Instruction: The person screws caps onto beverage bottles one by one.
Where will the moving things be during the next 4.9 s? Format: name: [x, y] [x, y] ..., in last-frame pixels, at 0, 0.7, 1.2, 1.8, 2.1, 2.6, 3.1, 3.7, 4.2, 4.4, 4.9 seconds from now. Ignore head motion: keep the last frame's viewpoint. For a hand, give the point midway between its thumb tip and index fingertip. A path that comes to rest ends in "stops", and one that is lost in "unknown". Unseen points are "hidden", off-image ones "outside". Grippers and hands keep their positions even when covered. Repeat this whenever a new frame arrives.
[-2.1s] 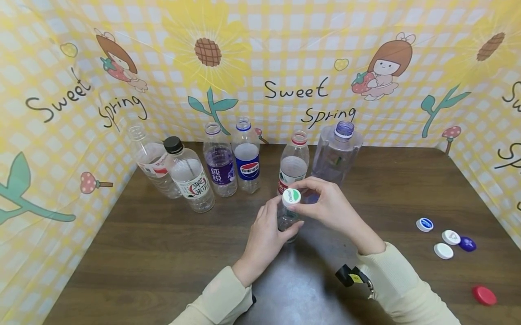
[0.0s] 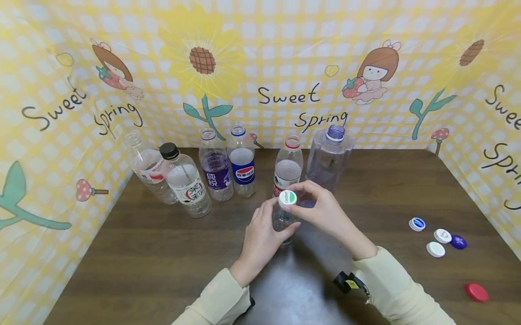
clear bottle with dark green label: [284, 220] [258, 226] [185, 210] [124, 197] [121, 205] [125, 207] [124, 204] [124, 204] [114, 203] stops
white cap with green logo: [287, 199] [263, 199] [174, 190] [89, 177] [89, 184] [95, 184] stops
left hand: [280, 211] [257, 211] [181, 205] [106, 188] [106, 192] [105, 192] [105, 191] [98, 185] [95, 183] [112, 177] [135, 166]
right hand: [277, 198] [328, 211] [397, 226] [432, 241] [430, 247] [425, 246] stops

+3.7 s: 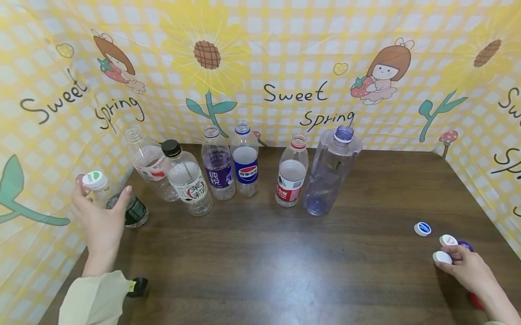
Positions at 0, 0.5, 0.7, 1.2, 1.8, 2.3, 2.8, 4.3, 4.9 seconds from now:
clear bottle with dark green label: [122, 205] [112, 209] stops
large clear bottle with white and red label: [151, 165] [151, 165] [151, 165] [151, 165] [150, 164] [150, 164] [150, 164] [153, 204] [179, 205]
plain white cap: [442, 258] [442, 259] [443, 258] [442, 259] [444, 257] [443, 254] [439, 250] [408, 230] [385, 212]
left hand: [98, 182] [94, 179] [111, 174] [135, 163] [136, 160] [134, 159] [133, 160] [133, 195] [161, 198]
right hand: [428, 254] [428, 255] [428, 254] [428, 254] [430, 251] [429, 247] [424, 243] [393, 225] [370, 210]

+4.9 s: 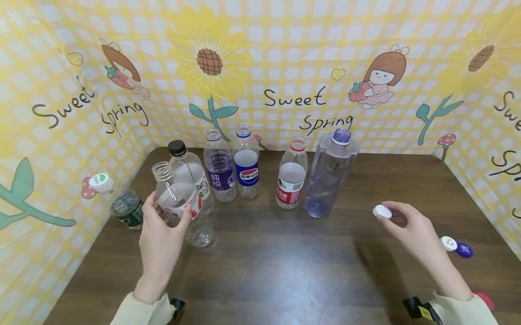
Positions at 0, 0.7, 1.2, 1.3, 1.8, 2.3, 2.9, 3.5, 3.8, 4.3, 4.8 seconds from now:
large clear bottle with white and red label: [182, 206] [195, 207] [232, 207] [240, 208] [268, 209] [281, 209] stops
plain white cap: [382, 212] [367, 208] [352, 197] [347, 194] [322, 184] [303, 173] [289, 174] stops
left hand: [165, 199] [179, 204] [218, 204] [225, 204] [253, 205] [268, 204] [271, 203] stops
right hand: [369, 211] [355, 205] [340, 196] [335, 194] [309, 184] [292, 174] [277, 174] [275, 176] [275, 176] [278, 170] [279, 175]

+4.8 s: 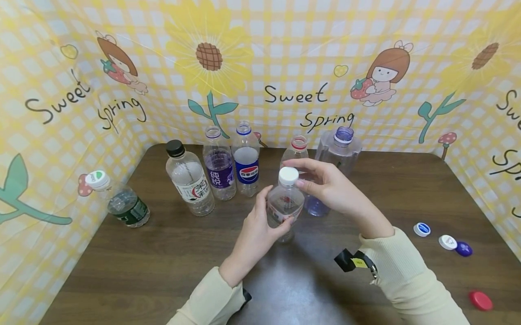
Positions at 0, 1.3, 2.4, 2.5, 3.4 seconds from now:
large clear bottle with white and red label: [285, 206] [285, 206] [285, 205] [285, 205] [243, 201]
plain white cap: [288, 175] [288, 176] [289, 175] [289, 175] [237, 166]
left hand: [273, 202] [273, 203] [274, 202] [274, 202] [228, 198]
right hand: [280, 173] [279, 174] [279, 174] [279, 174] [332, 184]

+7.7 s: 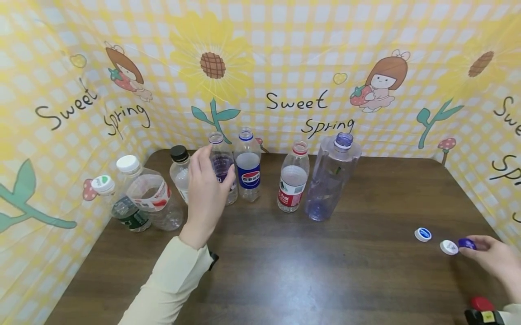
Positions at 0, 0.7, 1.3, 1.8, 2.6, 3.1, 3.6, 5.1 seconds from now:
clear bottle with purple label: [224, 170] [225, 170] [227, 171] [229, 174] [229, 185] [245, 198] [270, 207] [298, 213]
purple cap: [466, 244] [457, 241] [452, 239] [448, 237] [438, 227] [416, 209] [378, 197] [305, 185]
left hand: [215, 156] [208, 143] [212, 149] [214, 151] [218, 164] [235, 177] [262, 187] [292, 200]
right hand: [455, 242] [445, 238] [440, 235] [436, 232] [425, 222] [401, 208] [364, 196] [294, 184]

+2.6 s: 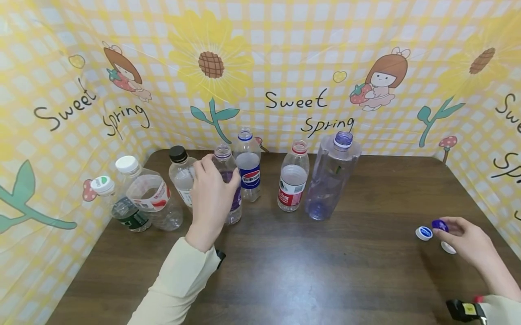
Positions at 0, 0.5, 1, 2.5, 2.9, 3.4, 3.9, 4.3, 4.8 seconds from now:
clear bottle with purple label: [229, 185] [244, 198] [269, 207] [298, 212] stops
purple cap: [440, 226] [417, 208] [378, 196] [305, 184] stops
left hand: [217, 164] [234, 177] [261, 187] [292, 200] stops
right hand: [426, 221] [401, 207] [364, 195] [293, 184] stops

